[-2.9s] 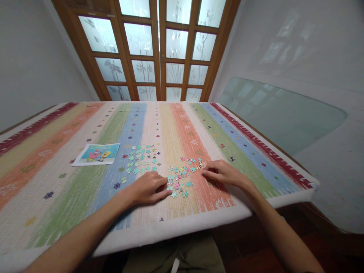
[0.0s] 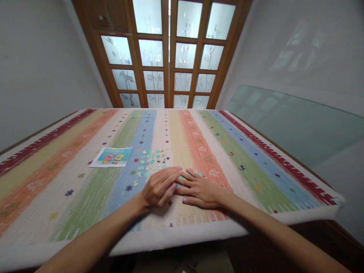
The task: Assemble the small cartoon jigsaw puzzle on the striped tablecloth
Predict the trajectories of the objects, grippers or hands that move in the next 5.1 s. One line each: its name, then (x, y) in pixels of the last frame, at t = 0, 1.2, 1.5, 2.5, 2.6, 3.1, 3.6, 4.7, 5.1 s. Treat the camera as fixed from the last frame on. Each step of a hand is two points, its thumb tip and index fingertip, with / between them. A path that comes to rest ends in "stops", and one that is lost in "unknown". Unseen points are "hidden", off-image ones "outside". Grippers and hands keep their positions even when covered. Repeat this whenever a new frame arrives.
pile of colorful puzzle pieces: (188, 182) (203, 175) hidden hidden hidden hidden hidden (221, 154) (229, 156)
left hand: (172, 186)/(183, 173) (170, 180)/(179, 168) (170, 179)/(178, 168) (170, 178)/(178, 169) (169, 178)/(178, 169) (175, 186)/(184, 181) (179, 190)/(186, 187) (137, 143)/(142, 143) (138, 141)/(138, 136)
right hand: (182, 205)/(170, 192) (189, 198)/(177, 189) (193, 188)/(184, 176) (215, 155)/(210, 150) (218, 153)/(213, 148) (219, 153)/(214, 147) (217, 154)/(213, 148) (222, 153)/(217, 147) (211, 145)/(204, 136)

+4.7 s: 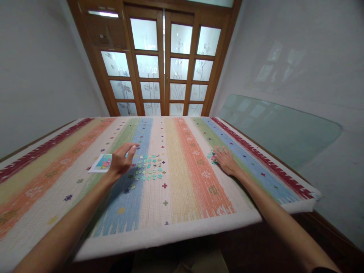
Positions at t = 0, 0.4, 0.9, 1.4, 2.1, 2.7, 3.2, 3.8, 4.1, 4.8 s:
teal and white puzzle piece: hidden hidden (160, 164) (160, 164) (160, 164) (162, 166) (176, 181) stops
left hand: (135, 148)/(139, 148) (135, 147)/(136, 142) (145, 159)/(145, 151) (152, 164)/(155, 163) (153, 165)/(157, 166) (160, 164)/(161, 165) (176, 179)/(177, 182) (177, 190)/(176, 193) (176, 190)/(175, 193) (175, 190)/(177, 190)
right hand: (214, 156)/(210, 151) (203, 148)/(196, 141) (202, 149)/(193, 153) (199, 152)/(191, 157) (193, 154)/(188, 159) (191, 156)/(186, 164) (186, 160)/(183, 167) (174, 173)/(166, 168) (166, 173)/(159, 168) (173, 173)/(167, 170)

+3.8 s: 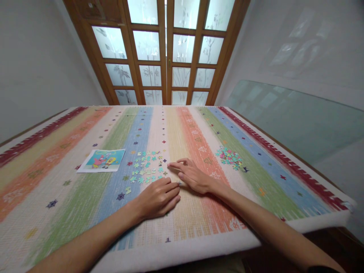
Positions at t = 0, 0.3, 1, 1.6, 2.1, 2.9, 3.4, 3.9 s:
teal and white puzzle piece: (180, 185) (179, 184) (177, 183) (180, 179) (182, 179) (185, 179) (185, 179) (188, 183)
teal puzzle piece with dark markings: (160, 158) (160, 158) (160, 158) (192, 176) (192, 176) (188, 179) (187, 178) (190, 182)
left hand: (180, 196)/(179, 198) (179, 196)/(178, 199) (178, 196)/(180, 195) (178, 195)/(181, 193) (176, 192)/(181, 189) (179, 195)/(183, 189) (179, 195)/(183, 189) (160, 172)/(163, 170)
right hand: (176, 175)/(167, 167) (167, 175)/(159, 167) (175, 174)/(168, 170) (196, 177)/(191, 173) (193, 178)/(193, 178) (188, 183)/(188, 181) stops

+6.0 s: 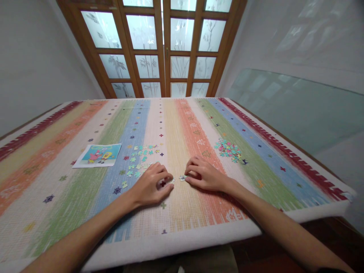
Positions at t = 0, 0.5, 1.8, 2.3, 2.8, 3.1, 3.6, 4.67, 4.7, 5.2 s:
yellow and white puzzle piece: hidden hidden hidden hidden hidden hidden hidden (163, 163) (162, 164) (171, 182)
left hand: (174, 184)/(172, 184) (176, 183)/(176, 183) (177, 182)/(176, 183) (177, 184)/(179, 184) (178, 186)/(180, 185) (171, 175)/(174, 171) (161, 163)/(160, 157) (166, 173)/(173, 172) (167, 173)/(173, 173) (171, 184)/(169, 184)
right hand: (186, 179)/(187, 179) (186, 182)/(186, 180) (185, 182)/(185, 181) (185, 182)/(185, 183) (185, 182)/(186, 184) (185, 182)/(184, 183) (185, 182)/(184, 184) (185, 183)/(184, 184) (185, 183)/(184, 184) (188, 185)/(186, 187)

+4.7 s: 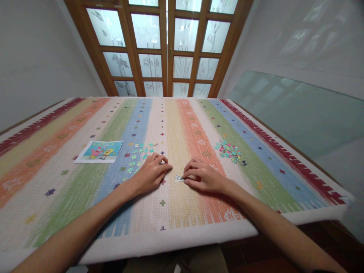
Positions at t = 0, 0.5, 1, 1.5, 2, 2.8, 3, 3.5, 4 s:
yellow and white puzzle piece: (163, 162) (170, 181) (173, 182) stops
pale multicolored puzzle piece: hidden hidden hidden hidden hidden hidden hidden (153, 144) (161, 151)
left hand: (166, 171)/(173, 172) (170, 182)/(169, 182) (171, 184)/(171, 185) (173, 186)/(172, 187) (173, 187)/(172, 186) (157, 159)/(158, 156) (153, 152)/(154, 147) (156, 145)/(155, 146) (161, 148)/(161, 150)
right hand: (185, 181)/(184, 183) (187, 184)/(185, 186) (185, 186)/(184, 188) (185, 186)/(184, 188) (184, 187)/(184, 188) (181, 194)/(176, 189) (182, 192)/(177, 187) (184, 186)/(181, 183) (186, 186)/(185, 183)

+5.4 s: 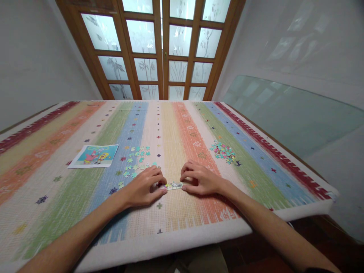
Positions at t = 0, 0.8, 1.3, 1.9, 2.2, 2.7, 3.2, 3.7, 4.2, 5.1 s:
light teal puzzle piece: hidden hidden hidden hidden hidden hidden hidden (128, 158) (128, 160) (134, 167)
left hand: (167, 189)/(166, 189) (165, 190)/(165, 189) (166, 188)/(167, 190) (168, 191)/(169, 195) (168, 191)/(169, 195) (168, 194)/(178, 196) (131, 155)/(141, 147) (122, 154)/(126, 155) (125, 161)/(127, 163) (135, 167)/(134, 168)

